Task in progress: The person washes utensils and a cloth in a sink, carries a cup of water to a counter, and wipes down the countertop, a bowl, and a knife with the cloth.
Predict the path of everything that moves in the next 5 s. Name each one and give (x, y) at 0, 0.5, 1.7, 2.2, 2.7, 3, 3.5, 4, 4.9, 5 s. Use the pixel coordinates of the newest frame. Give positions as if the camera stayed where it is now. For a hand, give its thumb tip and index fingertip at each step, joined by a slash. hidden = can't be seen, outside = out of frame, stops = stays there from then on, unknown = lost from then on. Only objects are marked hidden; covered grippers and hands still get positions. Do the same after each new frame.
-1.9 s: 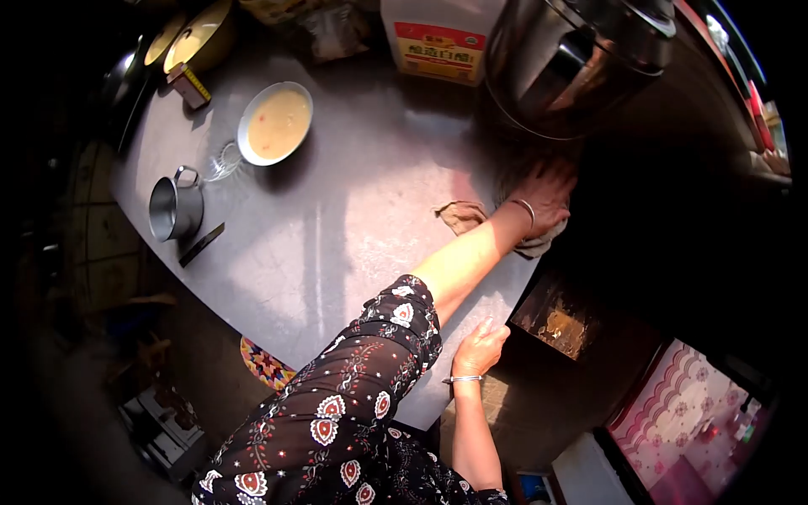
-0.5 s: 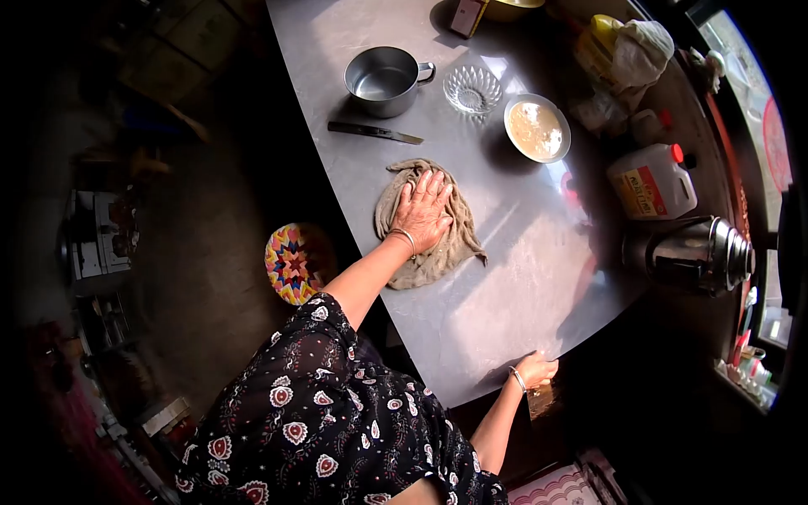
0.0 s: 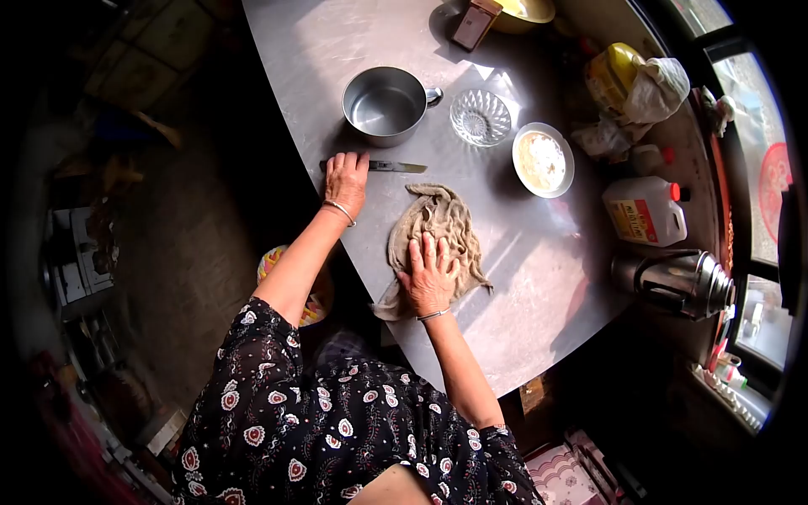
grey-brown cloth: (436, 246) (506, 281) (508, 284) (508, 284) (507, 282) (511, 276) stops
black-handled knife: (381, 165) (442, 168) (427, 191) (408, 212) (392, 208) (407, 210) (408, 140) (392, 121) (341, 166) (343, 172)
clear patterned glass bowl: (481, 116) (481, 116) (448, 207) (426, 229) stops
left hand: (359, 175)/(367, 157) (421, 187)/(417, 183) (423, 217)/(421, 218) (402, 240)/(399, 237) (394, 234)/(393, 227) (410, 233)/(423, 231) (356, 165)/(341, 142) stops
right hand: (405, 275)/(418, 242) (495, 294)/(519, 282) (502, 297)/(522, 287) (502, 297)/(521, 287) (485, 294)/(497, 283) (411, 264)/(418, 255) (417, 167)/(418, 170) (398, 132)/(403, 137) (369, 177)/(372, 173) (368, 179)/(372, 175)

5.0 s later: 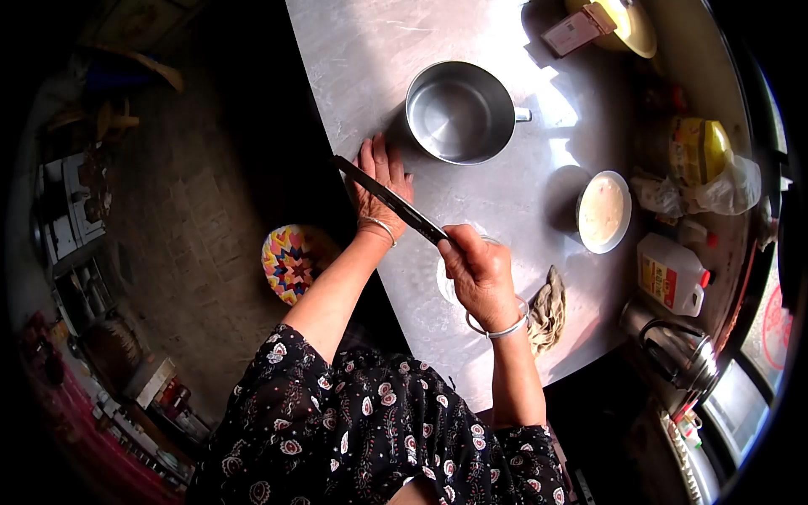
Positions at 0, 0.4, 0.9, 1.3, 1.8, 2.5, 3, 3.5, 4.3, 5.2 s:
grey-brown cloth: (545, 313) (545, 313) (545, 313) (545, 313) (545, 313) (545, 313) (536, 325) (543, 413) (540, 452) (545, 495)
black-handled knife: (398, 205) (383, 212) (456, 266) (472, 277) (526, 297) (555, 319) (547, 305) (573, 406) (572, 449) (595, 482)
clear patterned glass bowl: (462, 268) (462, 268) (462, 268) (462, 268) (462, 268) (475, 272) (488, 300) (524, 363) (541, 436) (561, 478)
right hand: (442, 245)/(446, 239) (427, 252)/(433, 248) (478, 306)/(473, 309) (490, 321)/(482, 323) (522, 338)/(515, 340) (537, 348)/(538, 348) (530, 330)/(546, 329) (540, 415)/(546, 402) (554, 451)/(559, 440) (555, 491)/(560, 484)

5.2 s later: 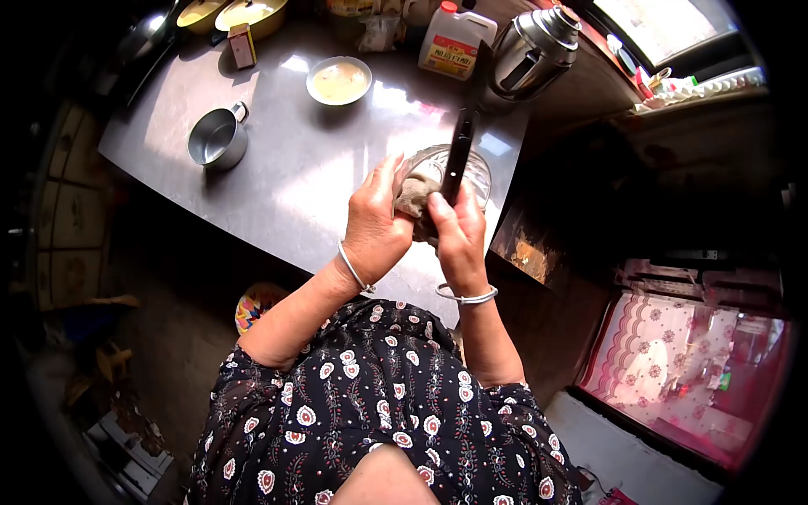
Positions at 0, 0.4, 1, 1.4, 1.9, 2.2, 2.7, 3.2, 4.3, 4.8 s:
grey-brown cloth: (418, 202) (442, 189) (428, 209) (450, 283) (519, 454) (538, 492) outside outside outside outside
black-handled knife: (463, 131) (514, 147) (490, 165) (475, 224) (564, 442) (558, 491) outside outside outside outside
clear patterned glass bowl: (444, 184) (437, 184) (431, 208) (470, 281) (519, 414) (542, 471) outside outside outside outside
left hand: (394, 202)/(400, 152) (393, 201)/(404, 152) (395, 230)/(407, 190) (434, 290)/(455, 262) (500, 421)/(514, 408) (532, 472)/(536, 472) outside outside outside outside
right hand: (446, 194)/(444, 184) (472, 190)/(471, 180) (450, 205)/(450, 193) (454, 274)/(456, 275) (526, 462)/(529, 461) (532, 501)/outside outside outside outside outside

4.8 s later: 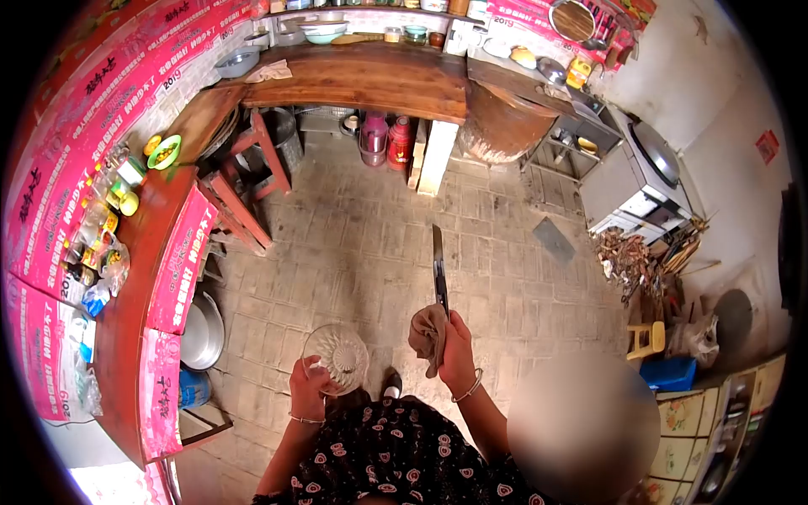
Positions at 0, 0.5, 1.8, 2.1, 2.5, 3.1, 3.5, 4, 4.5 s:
grey-brown cloth: (428, 336) (405, 189) (433, 58) (429, 62) (430, 73) (429, 72) (428, 73) (429, 73) (432, 58)
black-handled knife: (439, 271) (421, 146) (440, 51) (434, 54) (432, 60) (429, 64) (428, 66) (429, 66) (432, 48)
clear patterned glass bowl: (336, 359) (325, 221) (386, 68) (390, 49) (400, 30) (417, 21) (417, 27) stops
left hand: (326, 376)/(318, 358) (313, 229)/(311, 221) (379, 68)/(377, 68) (383, 49)/(382, 49) (393, 31)/(391, 31) (413, 20)/(410, 20) (411, 25)/(407, 24) (412, 27)/(409, 28) (425, 63)/(426, 64)
right hand: (442, 317)/(435, 317) (423, 182)/(416, 178) (440, 58)/(438, 62) (433, 60)/(436, 63) (431, 67)/(434, 68) (430, 67)/(433, 66) (430, 68)/(433, 67) (430, 68)/(433, 68) (436, 53)/(435, 54)

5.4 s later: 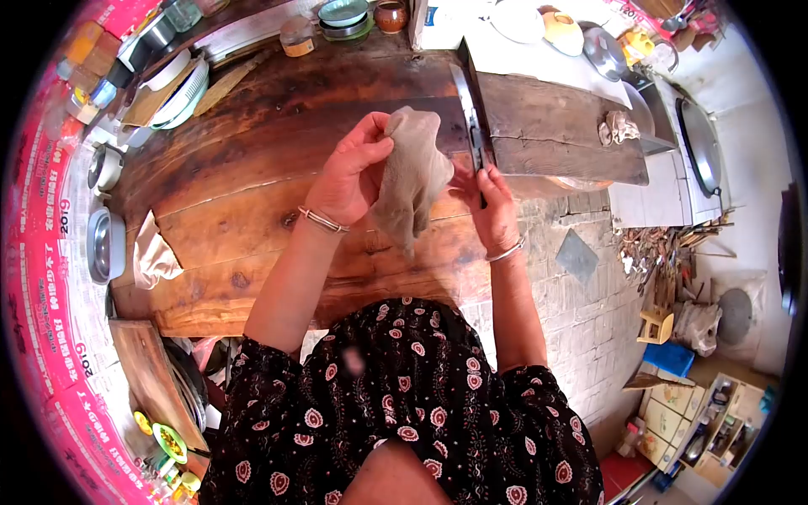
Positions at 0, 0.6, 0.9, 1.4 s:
grey-brown cloth: (409, 174) (412, 179) (393, 247) (391, 225)
black-handled knife: (472, 130) (493, 132) (458, 119) (420, 136)
left hand: (392, 139)/(397, 125) (353, 157)/(348, 150) (416, 213)/(417, 207) (333, 201)/(337, 187)
right hand: (482, 169)/(471, 170) (505, 187)/(498, 188) (478, 180)/(462, 175) (459, 180)/(447, 177)

